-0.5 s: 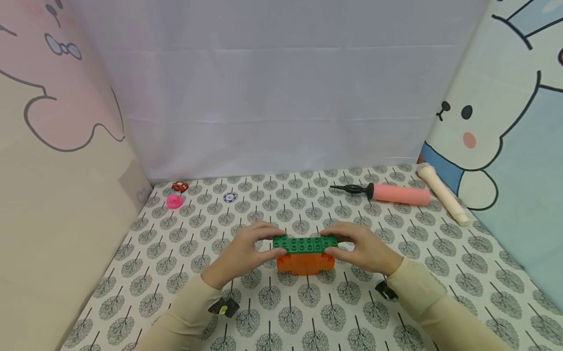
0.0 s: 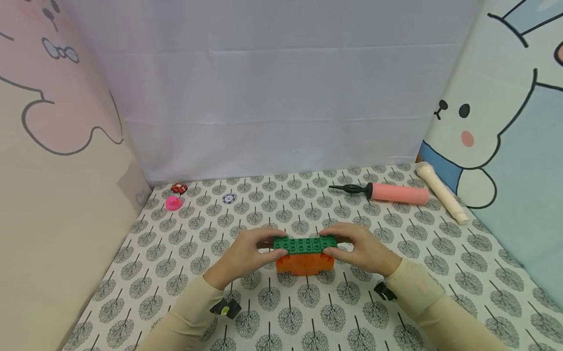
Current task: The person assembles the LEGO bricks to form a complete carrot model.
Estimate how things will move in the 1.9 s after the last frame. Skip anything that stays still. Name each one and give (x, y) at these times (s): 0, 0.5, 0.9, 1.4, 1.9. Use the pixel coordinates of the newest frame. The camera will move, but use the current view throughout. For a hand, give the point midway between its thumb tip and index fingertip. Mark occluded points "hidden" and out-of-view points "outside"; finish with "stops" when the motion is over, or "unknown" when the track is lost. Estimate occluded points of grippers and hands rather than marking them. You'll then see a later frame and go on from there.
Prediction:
small green LEGO brick: (281, 244) (281, 244) (280, 244) (281, 243) (280, 222)
orange and green LEGO carrot model: (306, 256) (306, 257) (306, 257) (306, 256) (304, 245)
left hand: (287, 246) (285, 246) (285, 246) (279, 260) (279, 247)
right hand: (320, 244) (320, 244) (320, 244) (328, 259) (322, 240)

